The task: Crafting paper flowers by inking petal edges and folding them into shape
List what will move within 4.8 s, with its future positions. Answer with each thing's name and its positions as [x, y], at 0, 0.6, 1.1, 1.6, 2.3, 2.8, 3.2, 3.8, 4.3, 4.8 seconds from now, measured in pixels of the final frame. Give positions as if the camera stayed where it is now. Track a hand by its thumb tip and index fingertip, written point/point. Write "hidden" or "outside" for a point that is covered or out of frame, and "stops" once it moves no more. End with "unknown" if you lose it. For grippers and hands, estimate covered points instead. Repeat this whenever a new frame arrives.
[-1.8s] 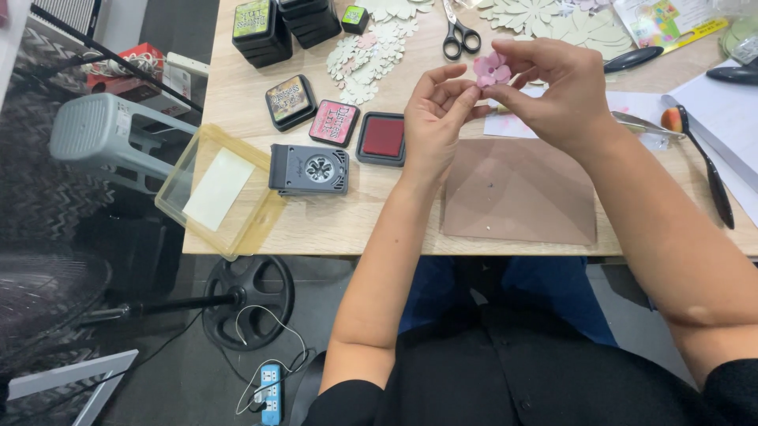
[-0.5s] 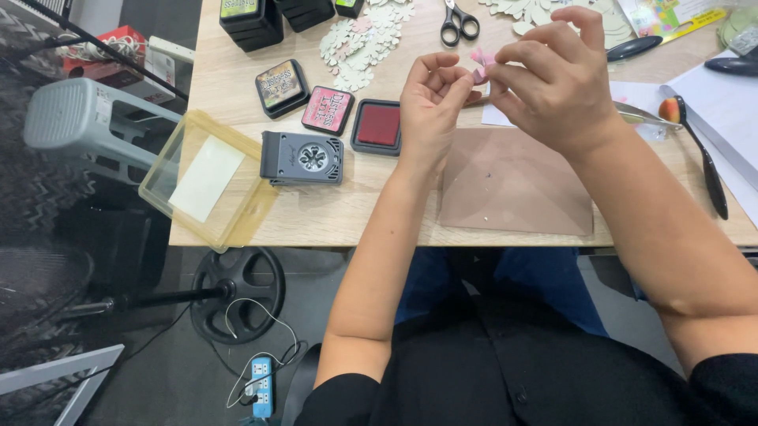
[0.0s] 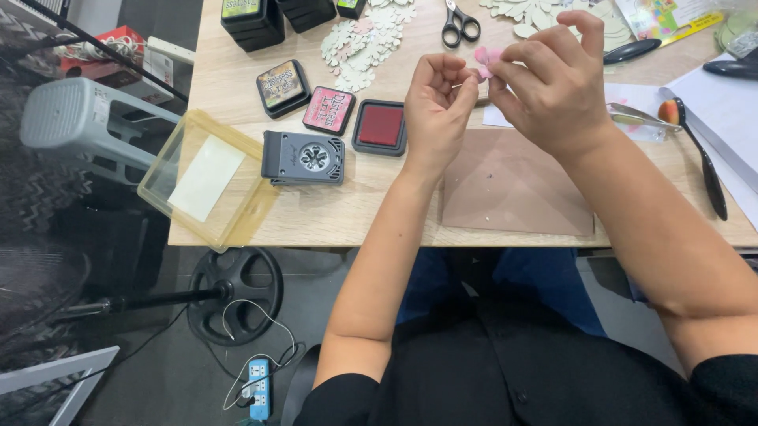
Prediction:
pink paper flower: [486, 64] [487, 71] [489, 74] [494, 92] [507, 90] [517, 105] [527, 147] [533, 163] [546, 172] [543, 178]
left hand: [473, 77]/[461, 66] [475, 79]/[460, 68] [484, 81]/[471, 73] [485, 94]/[482, 77] [489, 94]/[498, 71] [504, 110]/[503, 89] [516, 149]/[508, 129] [524, 165]/[523, 142] [531, 173]/[523, 152] [527, 179]/[532, 164]
right hand: [493, 55]/[496, 67] [503, 62]/[497, 73] [491, 70]/[501, 77] [490, 91]/[510, 94] [522, 112]/[521, 64] [530, 103]/[530, 68] [529, 149]/[532, 135] [534, 157]/[536, 156] [546, 167]/[549, 163] [539, 176]/[538, 168]

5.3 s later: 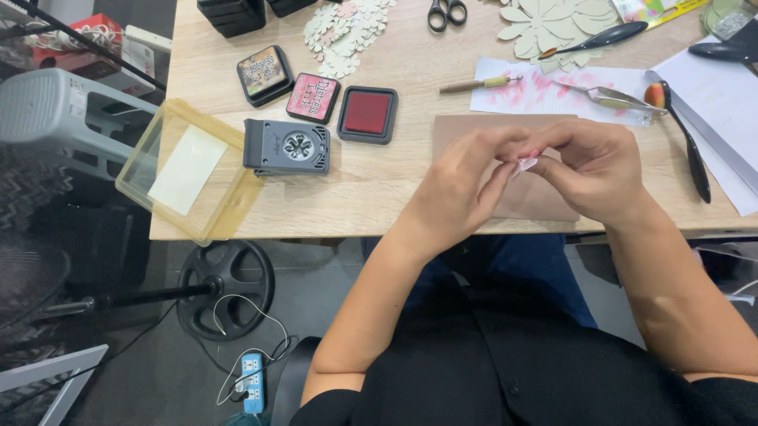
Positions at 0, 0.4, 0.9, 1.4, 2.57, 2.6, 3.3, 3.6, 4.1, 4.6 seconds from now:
pink paper flower: [525, 161] [526, 152] [523, 146] [519, 149] [507, 151] [508, 151] [508, 156] [507, 158] [505, 161] [494, 89]
left hand: [513, 164]/[523, 136] [513, 159]/[497, 122] [511, 172]/[493, 130] [506, 163]/[489, 132] [499, 159]/[494, 155] [497, 157]/[495, 154] [499, 146]/[498, 151] [497, 145]/[493, 152] [499, 150]/[490, 145] [487, 90]/[472, 71]
right hand: [522, 160]/[525, 151] [525, 155]/[531, 144] [526, 153]/[529, 142] [524, 159]/[524, 144] [504, 159]/[513, 155] [503, 161]/[514, 157] [507, 140]/[513, 150] [507, 138]/[514, 147] [504, 144]/[511, 151] [517, 105]/[516, 69]

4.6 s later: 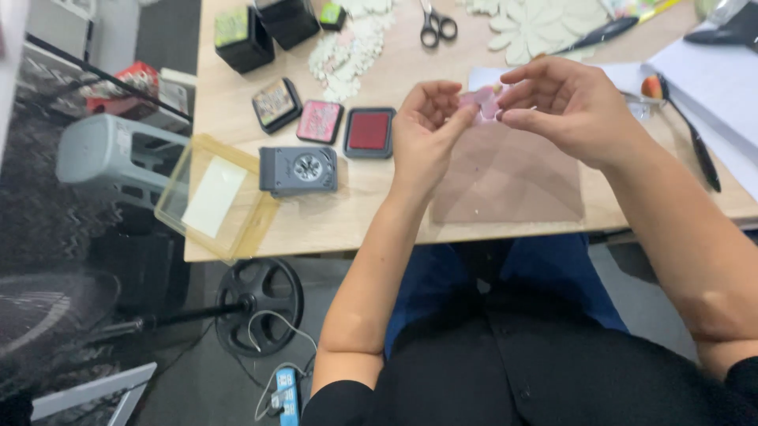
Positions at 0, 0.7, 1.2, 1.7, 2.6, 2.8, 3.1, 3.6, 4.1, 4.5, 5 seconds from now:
pink paper flower: [482, 104] [480, 57] [481, 64] [473, 54] [479, 65] [481, 67] [482, 73] [474, 74] [478, 65] [484, 59] [484, 57]
left hand: [475, 105]/[460, 90] [472, 61]/[463, 37] [480, 65]/[473, 44] [472, 52]/[463, 33] [481, 52]/[484, 48] [481, 53]/[483, 54] [482, 56]/[484, 60] [471, 55]/[472, 64] [465, 47]/[475, 48] [469, 54]/[467, 35] [478, 59]/[465, 35]
right hand: [505, 117]/[501, 83] [494, 54]/[494, 33] [496, 58]/[483, 46] [485, 58]/[485, 31] [483, 57]/[494, 31] [484, 56]/[496, 31] [485, 59]/[493, 34] [485, 64]/[489, 40] [478, 59]/[485, 44] [480, 49]/[491, 37] [480, 48]/[489, 35]

